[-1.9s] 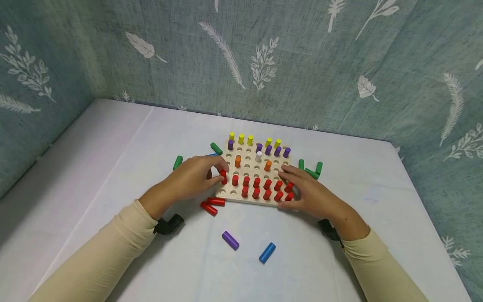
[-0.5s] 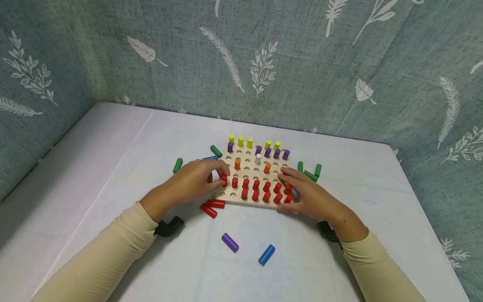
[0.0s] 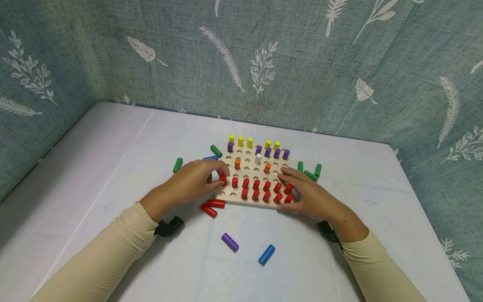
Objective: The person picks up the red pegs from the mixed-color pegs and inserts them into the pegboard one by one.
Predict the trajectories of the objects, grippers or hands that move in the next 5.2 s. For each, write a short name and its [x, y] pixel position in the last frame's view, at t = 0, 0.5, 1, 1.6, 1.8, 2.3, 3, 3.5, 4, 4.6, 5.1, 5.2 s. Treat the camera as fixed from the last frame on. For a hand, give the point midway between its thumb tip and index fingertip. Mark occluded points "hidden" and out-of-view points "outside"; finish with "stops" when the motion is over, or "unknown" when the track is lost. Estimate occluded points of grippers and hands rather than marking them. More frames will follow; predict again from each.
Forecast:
red peg: [216, 204] [216, 204] [216, 204] [217, 203] [217, 204] [217, 204] [217, 203] [218, 197] [219, 184] [222, 179] stops
left hand: [220, 182] [217, 183] [210, 200] [208, 204] [207, 204] [206, 205] [208, 205] [208, 199] [218, 185] [220, 181] [221, 184] [221, 185]

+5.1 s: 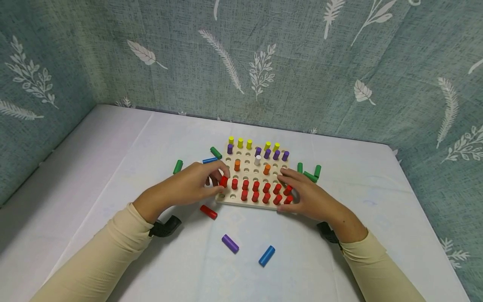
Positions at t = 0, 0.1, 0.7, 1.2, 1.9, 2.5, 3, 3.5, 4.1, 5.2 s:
red peg: [223, 182] [223, 183] [226, 189] [229, 191] [230, 192] stops
left hand: [221, 185] [221, 187] [222, 192] [223, 193] [225, 193] [226, 195] [227, 194] [227, 193] [213, 200] [211, 216]

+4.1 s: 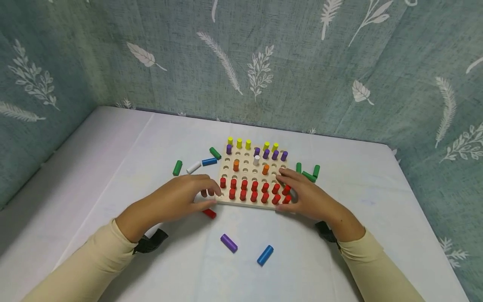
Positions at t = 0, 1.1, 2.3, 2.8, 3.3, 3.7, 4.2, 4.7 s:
red peg: [208, 212] [209, 212] [212, 209] [215, 196] [215, 190] [216, 189] [218, 191] [219, 193]
left hand: [212, 200] [210, 216] [213, 214] [216, 201] [214, 194] stops

